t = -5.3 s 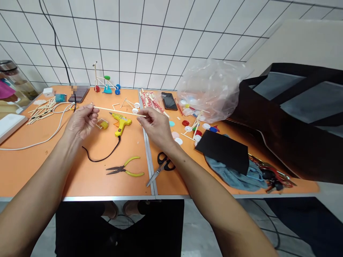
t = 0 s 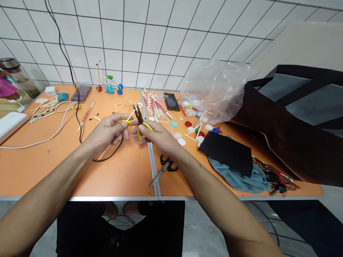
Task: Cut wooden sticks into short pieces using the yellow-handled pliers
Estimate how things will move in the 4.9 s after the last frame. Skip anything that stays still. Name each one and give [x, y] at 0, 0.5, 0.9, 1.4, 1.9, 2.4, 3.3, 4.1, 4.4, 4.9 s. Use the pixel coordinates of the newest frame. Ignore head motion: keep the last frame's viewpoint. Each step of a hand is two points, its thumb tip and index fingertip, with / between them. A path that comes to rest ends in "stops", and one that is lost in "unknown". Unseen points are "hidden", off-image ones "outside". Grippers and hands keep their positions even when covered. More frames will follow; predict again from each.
long wooden stick: [117, 133] [115, 139] stops
left hand: [134, 124]/[134, 122] [129, 131]/[138, 120] [128, 132]/[137, 120] [133, 128]/[133, 122] [134, 128]/[134, 122] [133, 129]/[134, 123] [130, 127]/[134, 121] [129, 130]/[136, 124] stops
right hand: [133, 125]/[130, 127] [137, 125]/[130, 122] [138, 125]/[132, 121] [136, 125]/[132, 124] [135, 126]/[129, 123] [137, 128]/[134, 125] [137, 126]/[132, 125] [136, 129]/[135, 127] [134, 127]/[137, 133] [132, 128]/[134, 134]

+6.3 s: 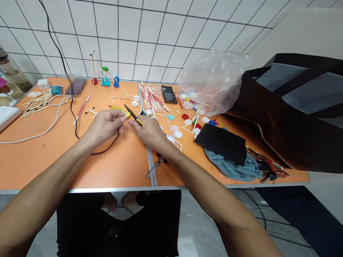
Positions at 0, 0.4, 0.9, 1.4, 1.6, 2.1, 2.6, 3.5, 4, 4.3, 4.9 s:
long wooden stick: [110, 131] [108, 132] [109, 129] [107, 127] [107, 127] [107, 128] [108, 126] [108, 125] [107, 125] [107, 126] [105, 123]
left hand: [131, 119]/[126, 123] [131, 116]/[127, 117] [130, 112]/[127, 114] [129, 111]/[127, 110] [130, 112]/[127, 110] [131, 113]/[127, 114] [130, 111]/[127, 110] [131, 110]/[127, 107] [130, 110]/[127, 109] stops
right hand: [127, 120]/[132, 128] [130, 114]/[135, 125] [131, 113]/[128, 119] [131, 118]/[131, 121] [131, 118]/[132, 121] [131, 117]/[134, 125] [133, 116]/[132, 120] [134, 116]/[132, 118] [133, 116]/[132, 120] [134, 117]/[134, 122] [130, 119]/[135, 128]

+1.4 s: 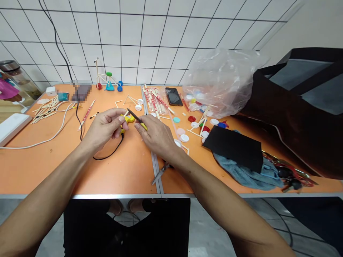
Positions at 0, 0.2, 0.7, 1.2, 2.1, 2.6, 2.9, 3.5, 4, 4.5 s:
right hand: [134, 123]/[134, 125] [135, 122]/[135, 125] [134, 122]/[138, 130] [136, 120]/[135, 125] [137, 120]/[135, 123] [137, 121]/[135, 124] [137, 122]/[138, 126] [133, 123]/[139, 133] [140, 118]/[138, 119] [140, 119]/[143, 125]

